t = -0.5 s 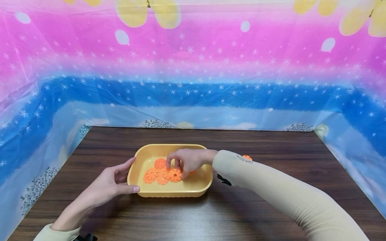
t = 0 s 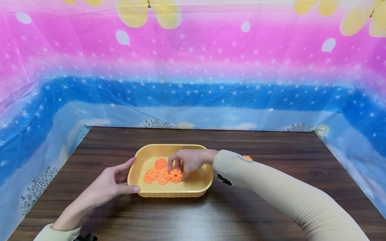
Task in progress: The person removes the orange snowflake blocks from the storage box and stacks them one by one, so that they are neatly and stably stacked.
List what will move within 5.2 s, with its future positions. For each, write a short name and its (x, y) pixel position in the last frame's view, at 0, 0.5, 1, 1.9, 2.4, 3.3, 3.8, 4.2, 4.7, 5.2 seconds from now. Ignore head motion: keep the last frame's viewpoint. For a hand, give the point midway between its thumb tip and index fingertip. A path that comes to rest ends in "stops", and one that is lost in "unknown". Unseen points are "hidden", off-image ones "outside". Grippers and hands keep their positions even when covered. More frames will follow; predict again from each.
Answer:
orange snowflake block: (176, 175) (176, 176) (175, 176) (174, 167) (179, 161) (198, 157) (216, 155) (232, 155) (246, 155) (248, 159)
right hand: (174, 173) (174, 173) (173, 173) (173, 165) (178, 158) (196, 155) (214, 153) (229, 153) (241, 154) (244, 156)

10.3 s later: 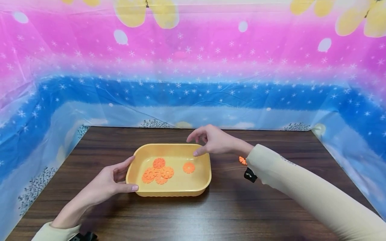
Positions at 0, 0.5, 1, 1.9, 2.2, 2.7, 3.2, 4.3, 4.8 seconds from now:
right hand: (186, 148) (174, 157) (167, 163) (165, 170) (165, 170) (167, 172) stops

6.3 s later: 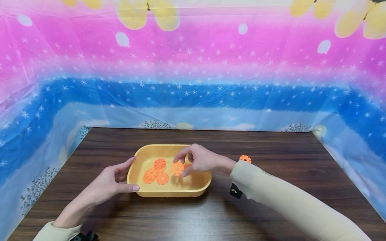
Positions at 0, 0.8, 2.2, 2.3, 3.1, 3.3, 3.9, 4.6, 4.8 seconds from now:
orange snowflake block: (177, 169) (191, 162) (233, 158) (235, 159) (245, 157) stops
right hand: (176, 167) (188, 160) (229, 156) (231, 156) (241, 155) stops

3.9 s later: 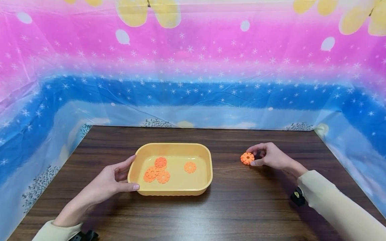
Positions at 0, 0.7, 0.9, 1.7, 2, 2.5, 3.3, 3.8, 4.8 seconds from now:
right hand: (244, 156) (242, 156) (242, 156) (242, 157) (241, 157) (241, 157) (242, 157) (237, 153) (211, 153)

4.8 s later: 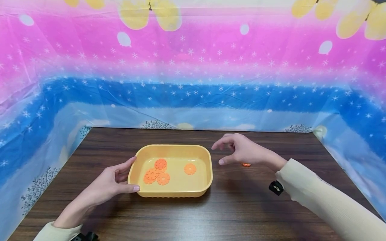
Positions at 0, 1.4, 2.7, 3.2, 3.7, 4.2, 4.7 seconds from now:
orange snowflake block: (190, 169) (190, 169) (184, 172) (181, 173) (179, 174) stops
right hand: (211, 154) (185, 162) (179, 171) (179, 171) stops

